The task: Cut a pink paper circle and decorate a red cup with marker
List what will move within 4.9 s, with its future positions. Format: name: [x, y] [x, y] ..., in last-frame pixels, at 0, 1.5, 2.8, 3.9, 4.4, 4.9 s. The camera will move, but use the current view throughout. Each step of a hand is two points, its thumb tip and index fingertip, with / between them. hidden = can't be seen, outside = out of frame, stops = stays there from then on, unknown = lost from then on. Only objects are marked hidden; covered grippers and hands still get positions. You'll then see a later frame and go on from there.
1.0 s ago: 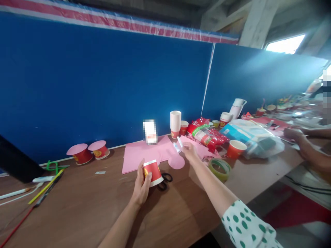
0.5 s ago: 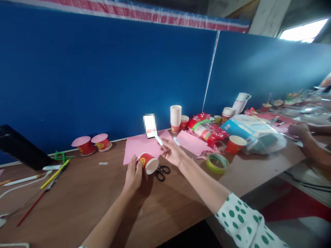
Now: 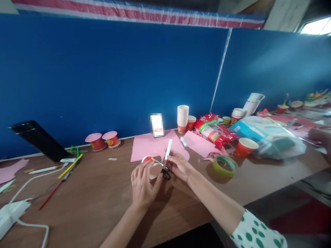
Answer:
red paper cup: [151, 166] [152, 167] [149, 171] [149, 164] [157, 155] [154, 155]
white marker: [168, 150] [225, 195] [191, 144] [167, 170] [171, 156] [173, 159]
right hand: [166, 157]/[166, 152] [211, 206]/[212, 206] [191, 149]/[187, 145] [161, 172]/[159, 172] [164, 160]/[164, 155] [169, 158]/[165, 155]

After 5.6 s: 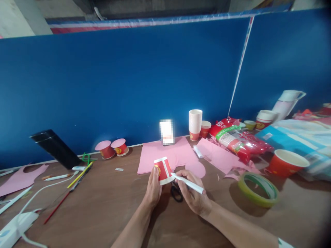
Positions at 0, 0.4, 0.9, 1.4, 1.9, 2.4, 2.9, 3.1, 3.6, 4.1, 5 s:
white marker: [188, 183] [180, 185] [185, 173] [185, 174] [185, 175] [185, 175] [186, 175] [186, 174] [186, 173] [187, 172] [184, 180]
left hand: [156, 167]/[165, 168] [158, 168]/[164, 167] [167, 172]/[164, 162] [167, 172]/[161, 164] [162, 170]/[161, 163] [169, 176]/[161, 164] [168, 180]/[164, 168] [169, 181]/[164, 167] [170, 178]/[162, 166] [170, 176]/[160, 164] [159, 169]/[161, 163]
right hand: [180, 180]/[176, 177] [173, 185]/[168, 175] [180, 175]/[177, 165] [181, 176]/[177, 166] [181, 175]/[175, 166] [179, 176]/[175, 166] [179, 176]/[177, 167] [179, 176]/[176, 167] [178, 175]/[177, 167] [178, 173]/[178, 164] [178, 178]/[172, 171]

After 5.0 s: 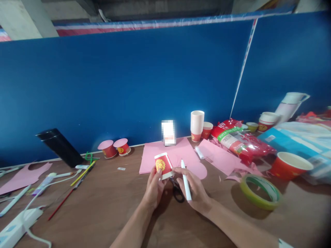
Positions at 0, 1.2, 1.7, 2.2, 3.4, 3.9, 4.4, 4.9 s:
left hand: [161, 169]/[163, 163] [162, 168]/[169, 169] stops
right hand: [180, 178]/[174, 171] [182, 181]/[177, 178] stops

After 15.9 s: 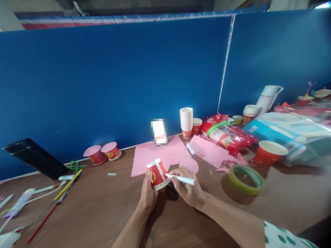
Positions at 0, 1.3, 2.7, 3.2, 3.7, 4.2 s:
right hand: [173, 177]/[169, 177] [174, 176]/[170, 178] [174, 177]/[173, 183] [173, 178]/[173, 185] [174, 171]/[169, 167] [169, 180]/[164, 172]

